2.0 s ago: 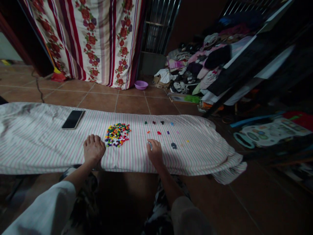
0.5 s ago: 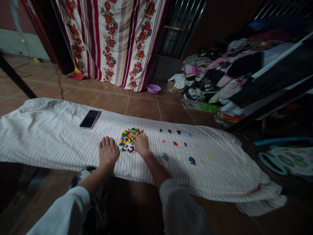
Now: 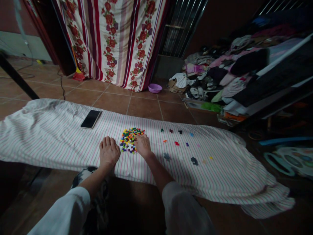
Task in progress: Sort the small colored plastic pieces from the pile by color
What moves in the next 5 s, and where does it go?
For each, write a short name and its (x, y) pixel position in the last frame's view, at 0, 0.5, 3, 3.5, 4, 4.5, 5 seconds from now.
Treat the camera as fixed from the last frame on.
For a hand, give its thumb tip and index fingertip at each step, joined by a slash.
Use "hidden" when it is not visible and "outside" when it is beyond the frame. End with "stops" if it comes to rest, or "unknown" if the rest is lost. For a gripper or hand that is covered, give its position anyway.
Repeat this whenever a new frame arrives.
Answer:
small black plastic piece: hidden (135, 138) (187, 150) (185, 135) (183, 133) stops
right hand: (136, 141)/(133, 140) (137, 139)/(133, 137) (187, 153)/(185, 149) (187, 138)/(183, 135) (185, 134)/(181, 133) unknown

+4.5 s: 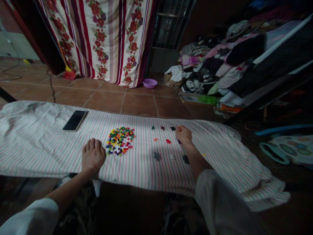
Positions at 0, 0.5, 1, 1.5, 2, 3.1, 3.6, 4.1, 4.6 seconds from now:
small black plastic piece: hidden hidden hidden hidden (128, 139) (162, 133) (178, 128) (177, 128) (175, 128)

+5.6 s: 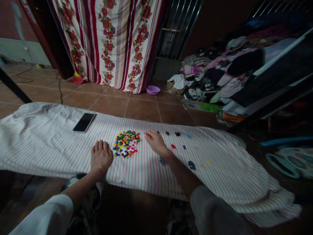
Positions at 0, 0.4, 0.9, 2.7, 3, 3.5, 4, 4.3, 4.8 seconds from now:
small black plastic piece: hidden hidden (132, 138) (183, 136) (182, 136) stops
right hand: (147, 136)/(143, 135) (134, 140)/(132, 141) (132, 140)/(131, 140) (184, 139)/(183, 137) (184, 139)/(182, 137) (182, 139)/(179, 136) stops

